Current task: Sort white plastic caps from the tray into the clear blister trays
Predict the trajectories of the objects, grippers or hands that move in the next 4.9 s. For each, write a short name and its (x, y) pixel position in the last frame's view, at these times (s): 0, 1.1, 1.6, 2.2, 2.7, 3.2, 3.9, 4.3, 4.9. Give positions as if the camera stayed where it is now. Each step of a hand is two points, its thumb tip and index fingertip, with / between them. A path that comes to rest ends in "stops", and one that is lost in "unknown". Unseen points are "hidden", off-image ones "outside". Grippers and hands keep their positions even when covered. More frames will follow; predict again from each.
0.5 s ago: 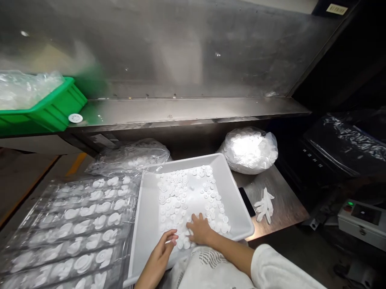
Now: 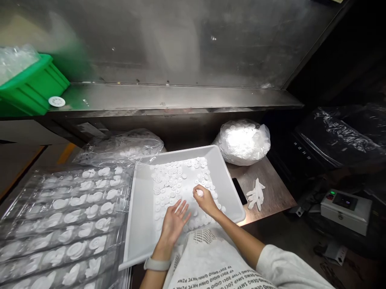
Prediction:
handful of white plastic caps: (200, 193) (188, 208) (190, 207) (187, 210) (191, 216) (189, 217) (182, 218) stops
left hand: (178, 202)/(183, 199) (187, 203)/(188, 192) (187, 202)/(191, 189) (184, 202)/(189, 185) (188, 204)/(194, 187) (183, 206)/(190, 188) (174, 210)/(181, 189) stops

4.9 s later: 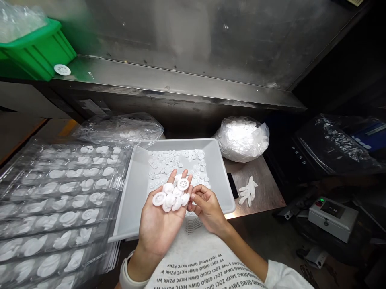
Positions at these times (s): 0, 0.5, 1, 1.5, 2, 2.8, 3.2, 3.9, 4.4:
right hand: (191, 195)/(193, 196) (190, 199)/(189, 197) (188, 199)/(188, 197) (193, 180)/(192, 174) (181, 181)/(184, 182) (191, 201)/(189, 185) (192, 199)/(190, 185) (193, 213)/(187, 199) (196, 204)/(198, 205)

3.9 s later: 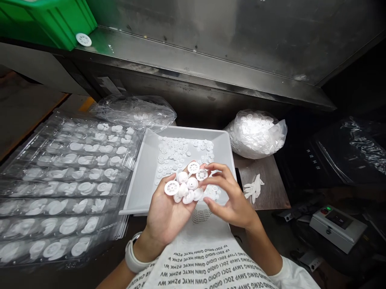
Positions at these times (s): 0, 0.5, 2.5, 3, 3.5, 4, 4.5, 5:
handful of white plastic caps: (188, 185) (189, 183) hidden (173, 183) (174, 183) (173, 184) (170, 185) (152, 187)
white plastic cap: hidden hidden (193, 191) (196, 184) (194, 198) (197, 201) (190, 183) hidden
right hand: (204, 199)/(199, 184) (207, 191)/(208, 192) (189, 211)/(189, 182) (194, 193)/(186, 182) (195, 195)/(188, 199) (208, 188)/(181, 192) (189, 191)/(184, 173) (138, 110)/(142, 103)

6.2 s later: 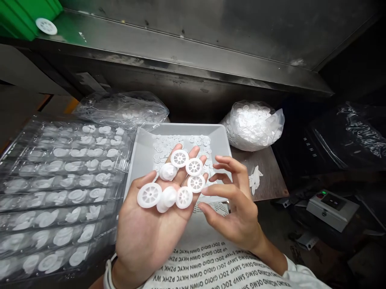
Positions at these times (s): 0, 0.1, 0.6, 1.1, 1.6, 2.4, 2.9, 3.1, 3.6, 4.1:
handful of white plastic caps: (175, 181) (175, 182) (177, 182) (183, 184) (182, 187) (182, 187) (183, 190) (182, 194) (183, 195) (194, 191)
left hand: (160, 165)/(176, 146) (162, 166)/(178, 147) (167, 174)/(175, 152) (173, 175)/(185, 154) (171, 178)/(184, 154) (172, 178)/(187, 155) (177, 178)/(198, 161) (177, 179)/(197, 161) (176, 178)/(196, 164) (176, 178)/(195, 160)
right hand: (201, 206)/(203, 196) (208, 205)/(209, 202) (201, 203)/(212, 187) (204, 210)/(199, 212) (207, 213)/(198, 217) (204, 219)/(194, 221) (173, 213)/(176, 191) (173, 212)/(176, 193) (174, 206)/(175, 192) (188, 202)/(190, 186)

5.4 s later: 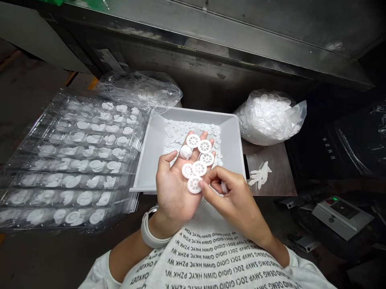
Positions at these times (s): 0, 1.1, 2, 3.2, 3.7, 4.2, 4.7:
handful of white plastic caps: (197, 161) (194, 162) (199, 167) (205, 176) (205, 170) (209, 170) (213, 170)
left hand: (184, 151)/(194, 131) (186, 152)/(193, 135) (189, 151)/(205, 136) (198, 152)/(215, 155) (201, 153)/(215, 138) (207, 161)/(221, 141) (208, 173)/(222, 142)
right hand: (202, 187)/(205, 191) (201, 193)/(198, 188) (208, 189)/(205, 183) (217, 159)/(210, 157) (219, 169)/(219, 179) (222, 176)/(218, 183) (218, 199)/(217, 197)

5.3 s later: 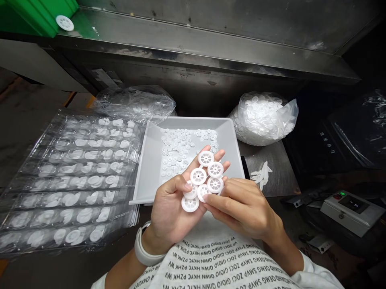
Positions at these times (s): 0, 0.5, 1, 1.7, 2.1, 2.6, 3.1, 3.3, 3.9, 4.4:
handful of white plastic caps: (203, 180) (200, 178) (197, 177) (192, 162) (221, 147) (211, 156) (210, 158) (207, 159) (214, 165) (215, 163)
left hand: (196, 184)/(210, 149) (193, 179)/(204, 151) (191, 177)/(201, 149) (184, 156)/(187, 139) (226, 151)/(234, 121) (217, 163)/(186, 129) (226, 163)/(192, 130) (222, 158)/(190, 131) (196, 158)/(185, 137) (198, 156)/(213, 144)
right hand: (211, 203)/(211, 207) (212, 202)/(206, 204) (220, 192)/(218, 182) (278, 92)/(281, 80) (224, 134)/(207, 119) (234, 140)/(214, 122) (221, 141)/(210, 129) (217, 144)/(206, 132) (234, 146)/(215, 129) (229, 149)/(219, 134)

